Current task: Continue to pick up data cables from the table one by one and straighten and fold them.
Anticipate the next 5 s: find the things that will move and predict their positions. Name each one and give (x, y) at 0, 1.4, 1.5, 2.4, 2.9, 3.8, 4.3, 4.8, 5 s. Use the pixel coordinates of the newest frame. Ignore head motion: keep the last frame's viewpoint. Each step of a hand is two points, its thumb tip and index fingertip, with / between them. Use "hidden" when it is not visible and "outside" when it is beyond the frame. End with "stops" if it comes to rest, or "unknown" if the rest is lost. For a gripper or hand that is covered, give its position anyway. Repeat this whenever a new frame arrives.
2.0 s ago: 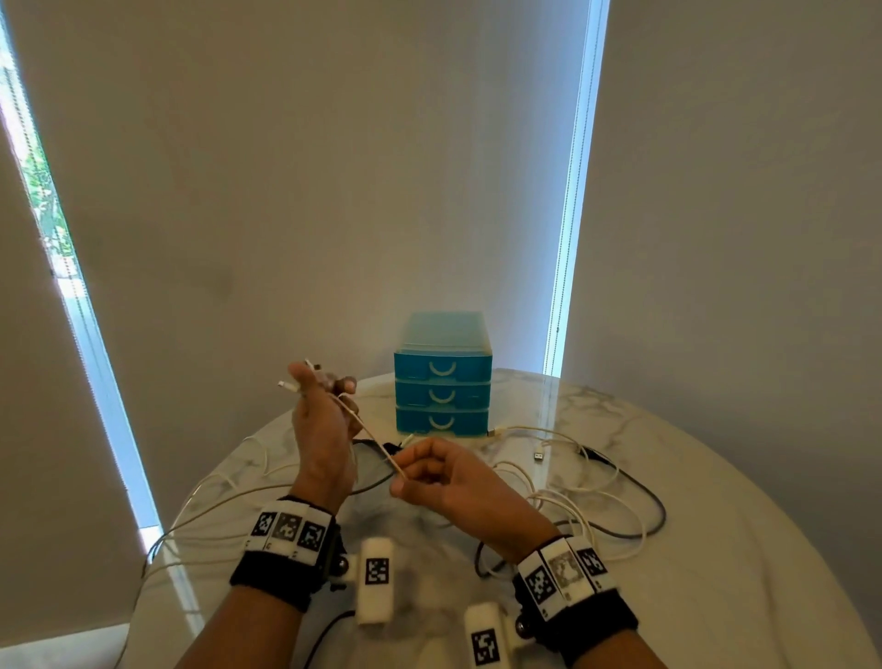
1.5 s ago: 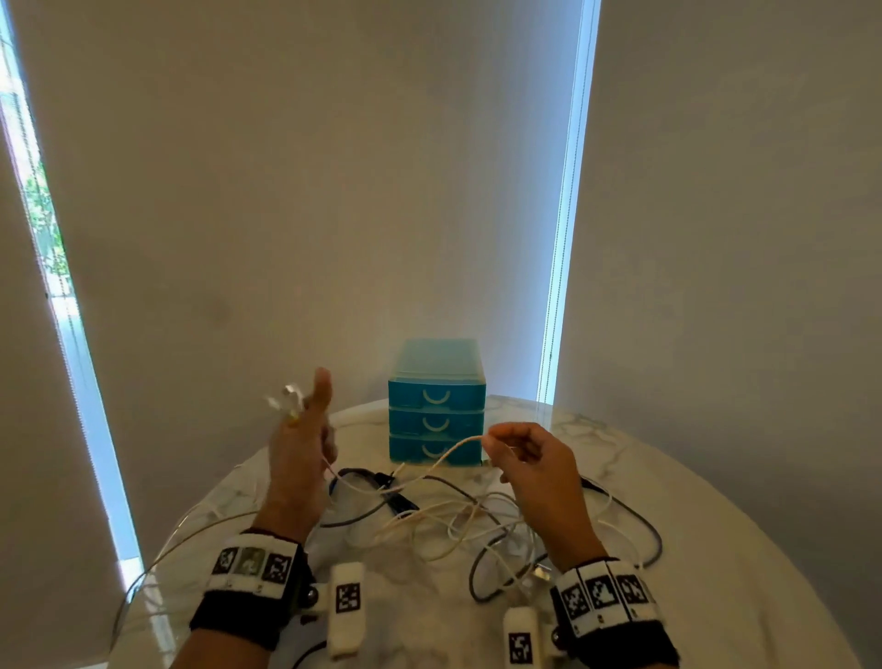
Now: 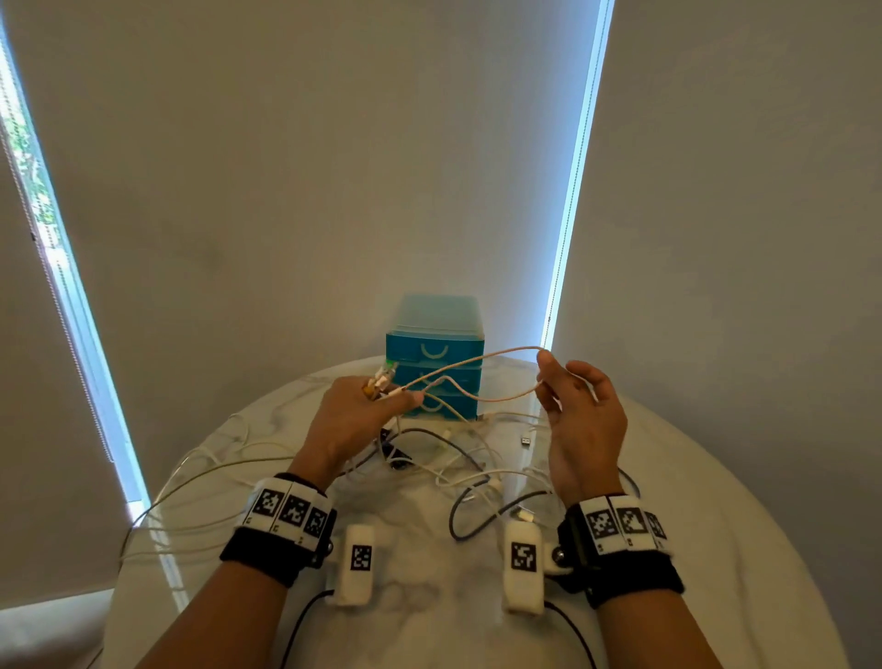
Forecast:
bundle of data cables: (380, 383) (393, 385) (396, 391) (380, 362) (352, 356) (278, 338) (341, 346) (397, 377) (401, 384)
pale pink data cable: (489, 356) (471, 364) (484, 362) (430, 391) (548, 358) (328, 271) hidden hidden hidden
left hand: (421, 392)/(401, 414) (441, 398)/(434, 383) (434, 409)/(423, 408) (415, 360)/(414, 381) (391, 345)/(391, 356) (301, 321)/(321, 362) (373, 332)/(357, 377) (433, 394)/(431, 379) (437, 398)/(434, 386)
right hand: (547, 359)/(566, 363) (474, 381)/(469, 372) (494, 368)/(487, 364) (461, 394)/(424, 404) (530, 364)/(531, 355) (341, 279)/(344, 262) (425, 393)/(416, 382) (416, 390)/(420, 370) (416, 395)/(412, 376)

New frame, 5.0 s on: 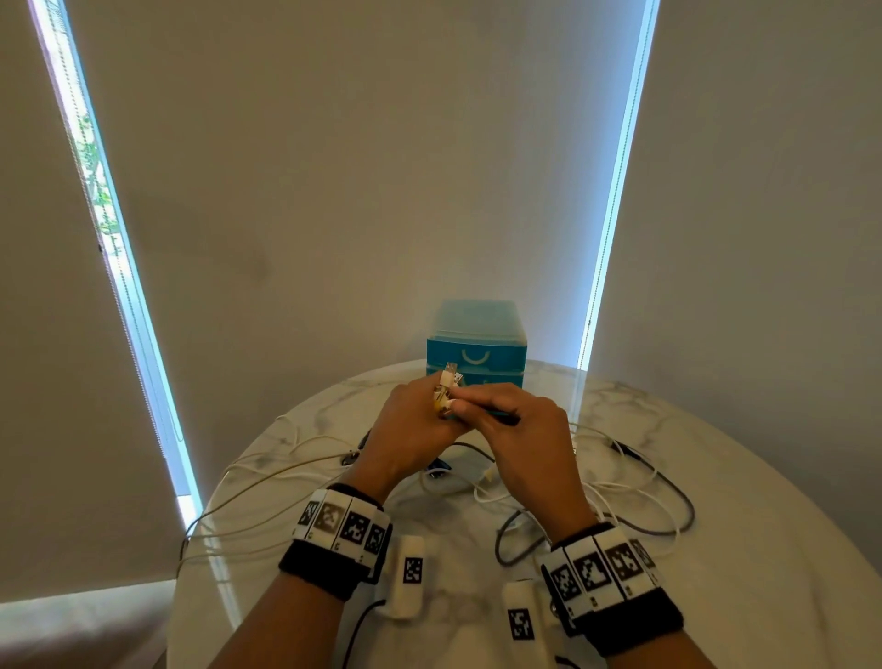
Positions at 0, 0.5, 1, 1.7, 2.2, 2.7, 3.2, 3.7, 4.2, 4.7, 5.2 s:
bundle of data cables: (446, 392) (438, 402) (368, 367) (418, 388) (444, 397) (453, 404) (450, 389) (480, 439) (485, 419) (382, 366) (404, 371)
cream data cable: (443, 456) (443, 456) (443, 456) (499, 234) (529, 247) (515, 356) (518, 372) (590, 353) (604, 395) (502, 382) (527, 405)
left hand: (483, 406)/(479, 393) (478, 402)/(468, 401) (399, 348)/(380, 389) (466, 375)/(458, 399) (496, 395)/(481, 395) (501, 405)/(502, 402) (498, 378)/(501, 376) (534, 453)/(528, 449) (538, 429)/(533, 429) (422, 338)/(420, 355) (448, 342)/(455, 351)
right hand: (463, 404)/(459, 384) (454, 402)/(457, 384) (488, 454)/(478, 443) (556, 238)/(568, 229) (567, 224)/(568, 211) (566, 339)/(558, 322) (510, 445)/(509, 411) (566, 401)/(566, 393) (581, 388)/(566, 377) (548, 458)/(563, 421) (545, 417)/(546, 405)

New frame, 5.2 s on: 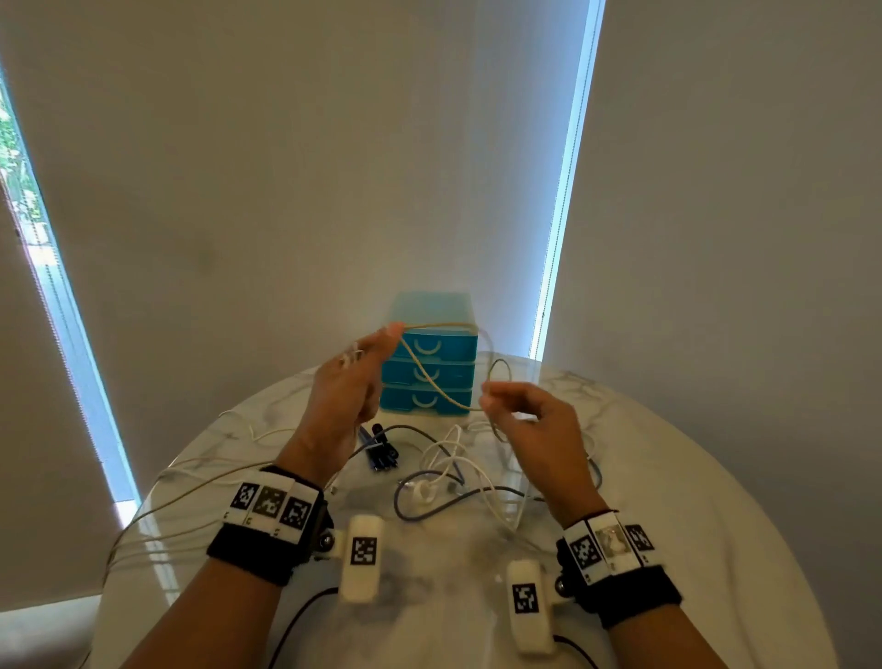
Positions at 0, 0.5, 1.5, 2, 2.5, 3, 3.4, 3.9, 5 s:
bundle of data cables: (349, 359) (420, 400) (385, 372) (414, 373) (293, 351) (369, 357) (330, 351) (411, 386) (379, 365)
cream data cable: (444, 379) (505, 352) (513, 385) (462, 419) (432, 358) (441, 413) (421, 370) (470, 388) (424, 374)
left hand: (392, 330)/(402, 338) (464, 396)/(467, 411) (340, 317)/(428, 364) (444, 359)/(435, 394) (301, 321)/(325, 334) (416, 347)/(420, 353) (359, 327)/(367, 348) (460, 381)/(458, 375) (420, 344)/(427, 361)
right hand: (489, 401)/(490, 390) (548, 368)/(527, 362) (526, 359)/(500, 342) (453, 394)/(462, 389) (513, 378)/(504, 376) (463, 419)/(453, 408) (479, 419)/(479, 421) (497, 390)/(481, 380) (456, 422)/(451, 418)

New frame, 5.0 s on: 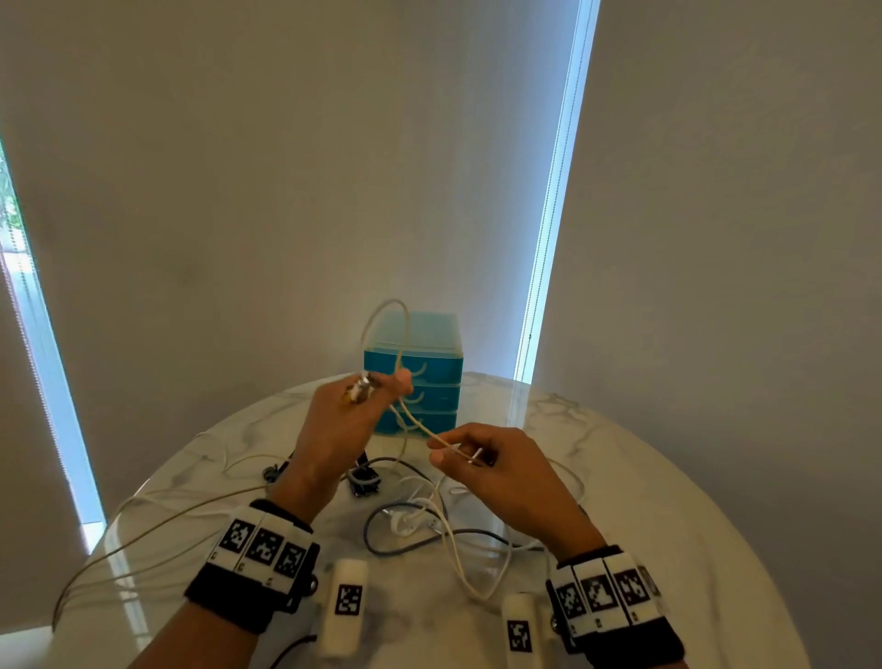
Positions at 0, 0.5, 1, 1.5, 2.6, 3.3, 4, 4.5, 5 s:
bundle of data cables: (361, 390) (292, 375) (350, 389) (206, 364) (298, 380) (284, 380) (289, 386) (367, 405) (308, 380)
cream data cable: (407, 400) (362, 398) (391, 357) (579, 312) hidden hidden hidden hidden hidden
black multi-head data cable: (379, 537) (379, 537) (379, 537) (379, 537) (379, 537) (404, 402) (383, 402) (376, 310) (351, 350)
left hand: (403, 369)/(410, 387) (327, 344)/(341, 358) (392, 371)/(401, 387) (206, 318)/(249, 352) (338, 352)/(319, 397) (322, 353)/(309, 393) (328, 364)/(332, 376) (413, 398)/(411, 402) (345, 353)/(350, 352)
right hand: (437, 450)/(433, 445) (500, 412)/(490, 409) (374, 431)/(379, 450) (630, 311)/(600, 305) (379, 463)/(402, 467) (406, 398)/(407, 398) (395, 445)/(392, 430) (389, 323)/(389, 317) (384, 469)/(379, 469)

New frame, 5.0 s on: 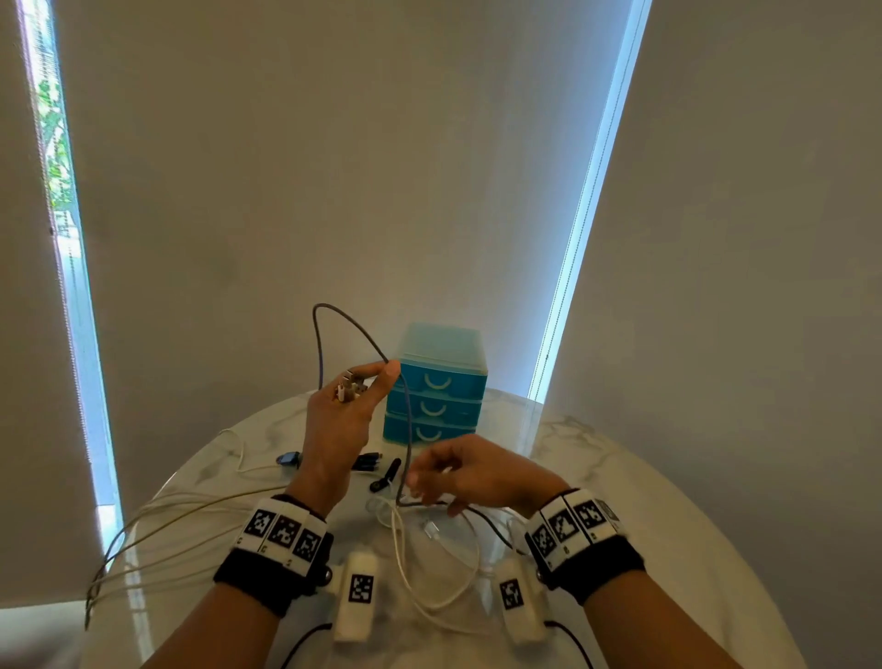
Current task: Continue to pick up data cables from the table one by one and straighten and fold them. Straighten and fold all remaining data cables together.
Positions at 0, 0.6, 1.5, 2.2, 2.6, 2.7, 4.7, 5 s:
bundle of data cables: (347, 388) (342, 384) (381, 400) (392, 405) (323, 381) (327, 382) (497, 466) (514, 455)
black multi-head data cable: (390, 363) (389, 357) (439, 343) (437, 335) (381, 388) (387, 396) (357, 461) (377, 431)
left hand: (385, 365)/(388, 364) (381, 359)/(385, 354) (419, 380)/(426, 397) (433, 398)/(435, 409) (360, 356)/(371, 362) (363, 358)/(374, 366) (541, 488)/(506, 489) (559, 486)/(524, 459)
right hand: (413, 480)/(407, 479) (392, 442)/(401, 425) (459, 339)/(447, 336) (473, 353)/(459, 358) (418, 503)/(410, 490) (418, 503)/(414, 486) (437, 534)/(419, 501) (435, 482)/(431, 494)

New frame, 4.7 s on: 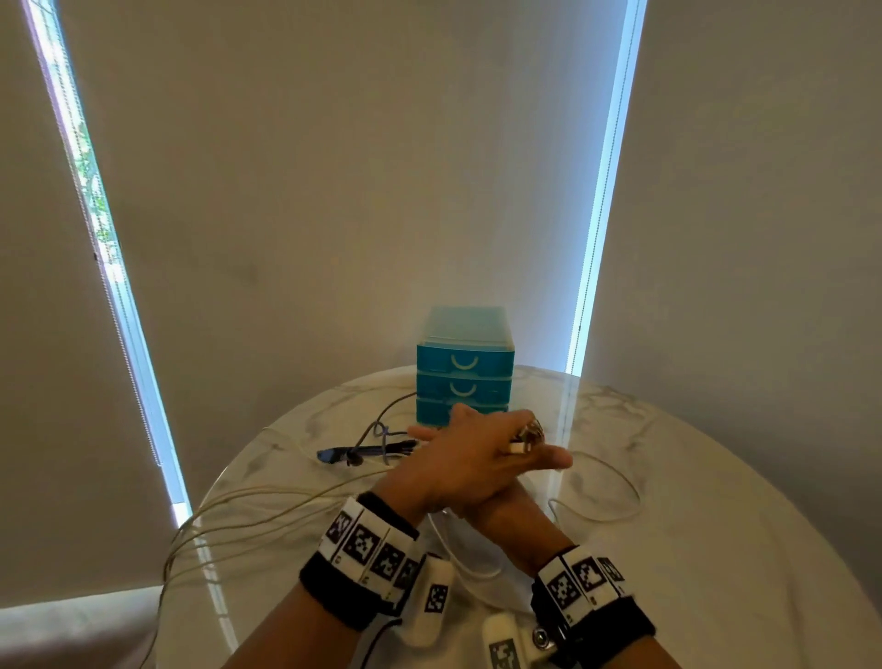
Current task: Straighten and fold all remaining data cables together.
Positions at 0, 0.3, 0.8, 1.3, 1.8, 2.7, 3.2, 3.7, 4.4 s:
bundle of data cables: (525, 437) (543, 425) (530, 429) (472, 427) (507, 428) (488, 427) (468, 440) (535, 420) (383, 310)
black multi-head data cable: (375, 439) (393, 408) (387, 450) (387, 290) (274, 343) hidden hidden hidden hidden
white data cable: (469, 559) (469, 559) (469, 559) (469, 559) (469, 559) (469, 559) (469, 559) (469, 559) (469, 521)
left hand: (571, 455)/(537, 460) (590, 452)/(553, 429) (397, 437)/(377, 453) (376, 262)/(375, 285) (188, 263)/(149, 226) (439, 435)/(443, 445) (425, 382)/(384, 442) (537, 368)/(526, 421) (409, 285)/(388, 343)
right hand: (474, 510)/(453, 478) (466, 459)/(462, 470) (488, 410)/(483, 467) (441, 434)/(424, 467) (473, 425)/(458, 461) (534, 387)/(525, 433) (479, 392)/(458, 419) (471, 455)/(471, 463) (464, 482)/(452, 468)

